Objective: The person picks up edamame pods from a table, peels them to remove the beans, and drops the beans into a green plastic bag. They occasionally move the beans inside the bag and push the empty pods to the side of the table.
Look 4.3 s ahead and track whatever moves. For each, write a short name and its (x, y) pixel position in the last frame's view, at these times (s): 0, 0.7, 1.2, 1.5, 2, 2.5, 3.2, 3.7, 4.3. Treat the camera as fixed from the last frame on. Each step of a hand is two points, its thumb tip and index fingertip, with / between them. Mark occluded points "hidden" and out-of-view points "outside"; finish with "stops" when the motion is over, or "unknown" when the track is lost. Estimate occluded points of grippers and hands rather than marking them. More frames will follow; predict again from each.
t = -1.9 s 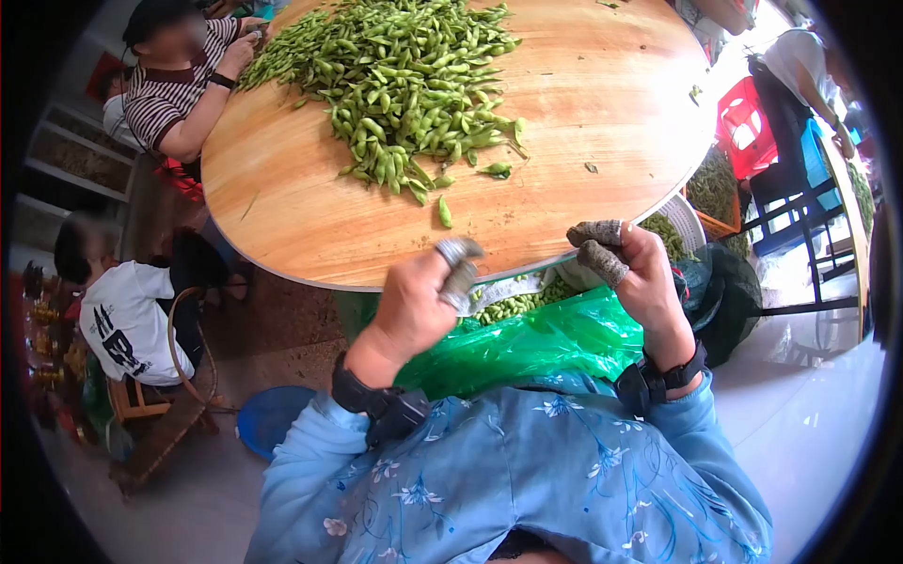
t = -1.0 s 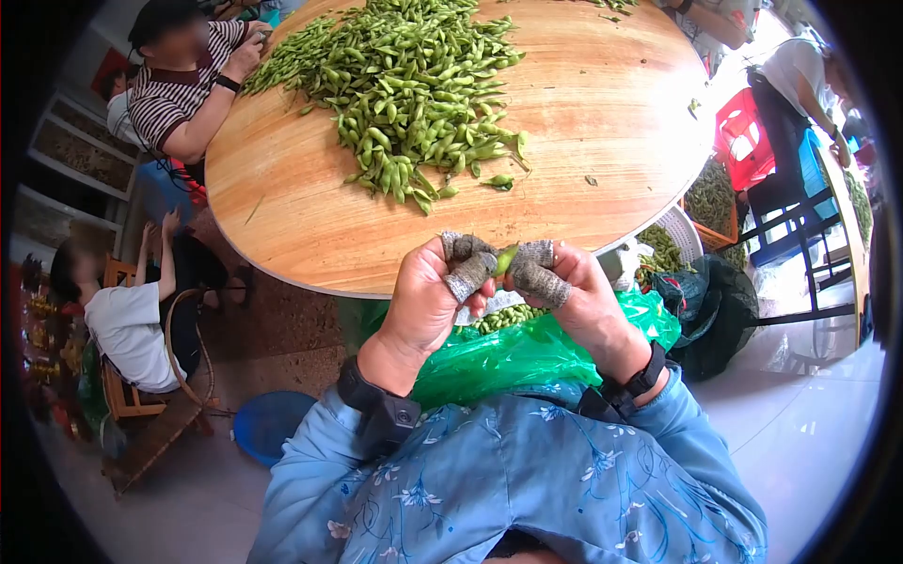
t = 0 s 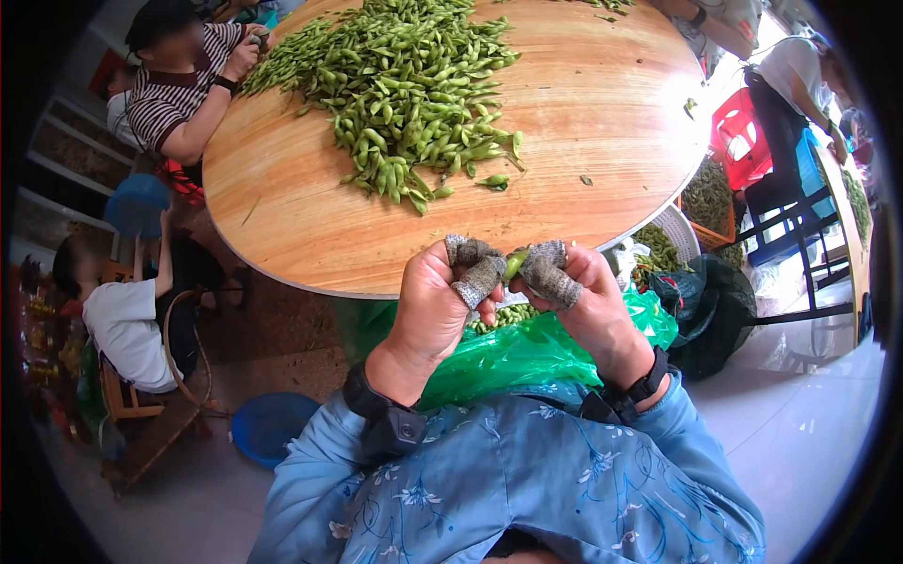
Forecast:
green edamame pod: (514, 264) (509, 266) (512, 265) (511, 283) hidden hidden hidden hidden hidden
green edamame pod: (440, 193) (440, 193) (440, 193) (440, 193) (465, 192) (490, 192) (519, 237) (531, 257) (517, 253)
left hand: (493, 261)/(493, 263) (497, 289)/(504, 261) (493, 257)/(510, 266) (509, 301)/(510, 285) (484, 221)/(483, 198) (484, 179)/(487, 179) (510, 254)/(501, 237) (509, 282)/(509, 264) (507, 271)/(501, 249)
right hand: (535, 276)/(517, 274) (526, 277)/(517, 272) (527, 282)/(519, 272) (522, 302)/(518, 297) (680, 266)/(679, 246) (582, 250)/(578, 218) (557, 236)/(551, 222) (547, 261)/(537, 271) (532, 262)/(525, 259)

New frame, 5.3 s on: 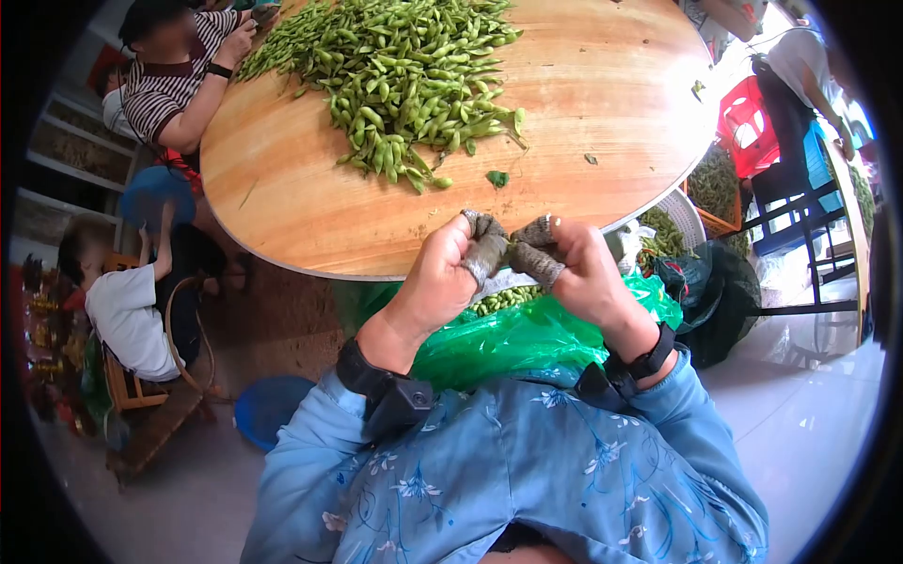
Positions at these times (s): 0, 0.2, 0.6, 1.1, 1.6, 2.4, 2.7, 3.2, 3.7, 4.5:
green edamame pod: (440, 182) (440, 182) (440, 182) (444, 181) (482, 223) (512, 250) (510, 244) (513, 249) (503, 250) hidden
left hand: (501, 240)/(506, 240) (504, 242)/(509, 234) (493, 253)/(505, 237) (463, 198)/(452, 178) (468, 218)/(472, 208) (503, 265)/(506, 232) (506, 271)/(504, 235) (499, 244)/(507, 245) (497, 250)/(500, 249) (511, 311)/(527, 303)
right hand: (520, 261)/(514, 257) (528, 266)/(524, 254) (534, 277)/(529, 258) (687, 228)/(688, 219) (521, 242)/(506, 229) (528, 257)/(518, 255) (527, 249)/(519, 247) (528, 261)/(522, 254) (513, 263)/(510, 264) (659, 212)/(656, 193)

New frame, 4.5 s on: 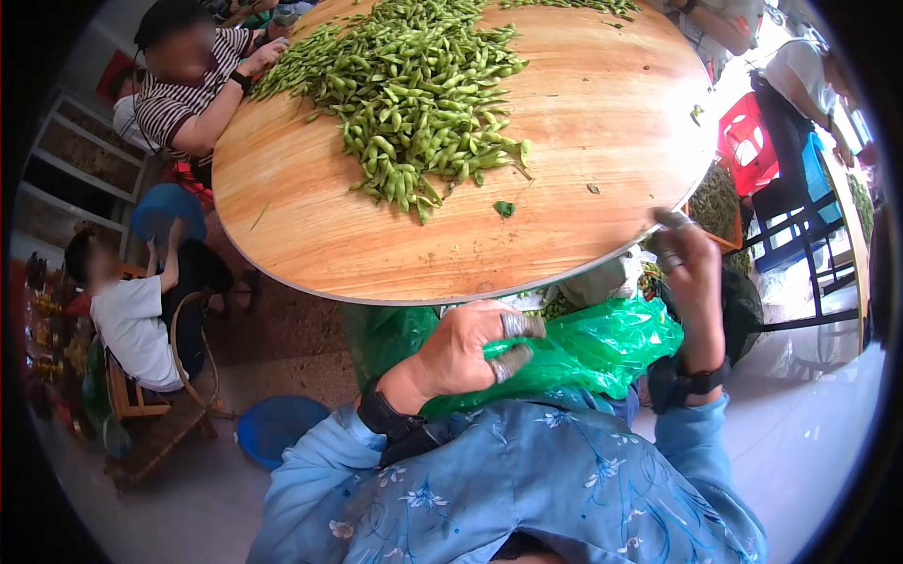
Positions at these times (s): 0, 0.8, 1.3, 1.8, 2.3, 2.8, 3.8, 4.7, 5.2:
thin green edamame pod: hidden hidden (490, 249) (617, 176) (627, 164) stops
green edamame pod: hidden hidden hidden hidden (446, 203) (502, 218) (521, 264) (515, 255) (514, 267)
left hand: (517, 335)/(533, 328) (406, 205)/(398, 192) (473, 255)/(470, 238) (401, 210)/(401, 195) (440, 213)/(442, 201) (460, 217)/(464, 208) (500, 294)/(497, 269) (489, 262)/(502, 268) (505, 282)/(505, 266)
right hand: (658, 239)/(655, 220) (540, 223)/(535, 211) (522, 246)/(506, 230) (653, 200)/(661, 174) (530, 256)/(523, 220) (511, 235)/(512, 217) (556, 262)/(538, 261) (539, 258)/(533, 261) (532, 264)/(527, 264)

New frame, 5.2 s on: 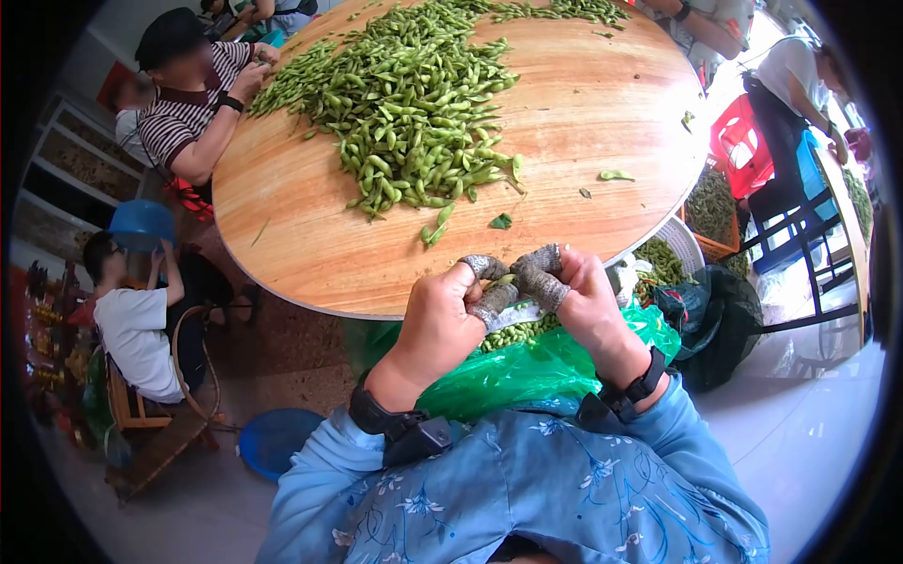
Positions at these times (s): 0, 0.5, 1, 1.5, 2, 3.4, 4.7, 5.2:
green edamame pod: (505, 281) (503, 274) (504, 276) (504, 276) (511, 273) (536, 282) stops
left hand: (498, 296)/(497, 280) (496, 279)/(504, 266) (497, 281)/(498, 262) (500, 278)/(501, 262) (503, 284)/(509, 260) (517, 304)/(520, 291) (520, 297)/(518, 288) (514, 296)/(506, 288)
right hand: (523, 278)/(518, 277) (521, 301)/(517, 284) (515, 281)/(513, 280) (515, 283)/(517, 283) (523, 279)/(518, 279) (550, 286)/(532, 274) (541, 294)/(529, 280) (534, 293)/(520, 280)

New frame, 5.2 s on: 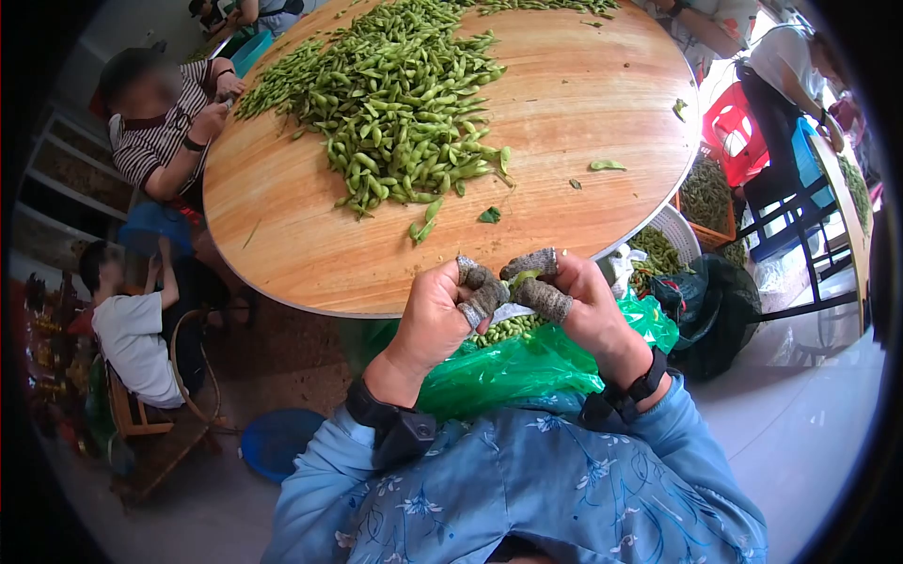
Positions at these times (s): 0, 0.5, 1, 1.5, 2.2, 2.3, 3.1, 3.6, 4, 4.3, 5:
green edamame pod: hidden hidden hidden (433, 205) (480, 249) (486, 259) (489, 280) (486, 277) (488, 278) (503, 287) hidden
left hand: (503, 292)/(494, 284) (492, 286)/(493, 282) (491, 297)/(498, 285) (433, 217)/(428, 207) (479, 270)/(469, 255) (480, 283)/(472, 267) (470, 319)/(473, 304) (484, 300)/(480, 280) (485, 295)/(485, 298) (478, 296)/(486, 286) (504, 294)/(507, 292)
right hand: (523, 288)/(509, 275) (510, 298)/(503, 281) (527, 296)/(516, 276) (703, 266)/(707, 256) (516, 269)/(502, 262) (512, 274)/(500, 271) (504, 287)/(496, 291) (503, 292)/(494, 282) (509, 312)/(505, 294) (528, 301)/(523, 288) (559, 253)/(555, 244)

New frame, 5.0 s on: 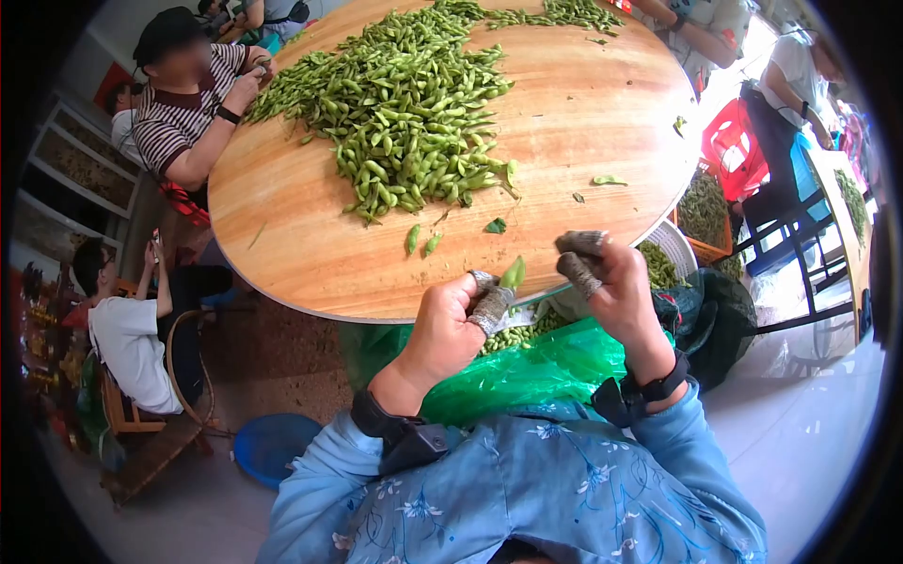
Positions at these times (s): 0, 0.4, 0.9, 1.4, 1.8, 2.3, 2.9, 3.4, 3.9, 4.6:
green edamame pod: (512, 275) (520, 286) (513, 284) (514, 295) (515, 285) (513, 292) (519, 287) (516, 288) (509, 282) (511, 295)
left hand: (511, 300)/(514, 299) (502, 314)/(496, 306) (510, 306)/(519, 312) (496, 309)/(492, 299) (515, 312)/(498, 300) (516, 321)/(518, 316) (506, 319)/(504, 290) (501, 320)/(498, 294) (485, 281)/(507, 290) (517, 313)/(512, 298)
right hand: (564, 262)/(561, 254) (541, 291)/(525, 273) (546, 279)/(541, 250) (530, 294)/(524, 270) (541, 292)/(529, 284) (535, 292)/(523, 282) (538, 300)/(528, 295) (532, 293)/(529, 294) (532, 292)/(525, 288) (532, 295)/(529, 296)

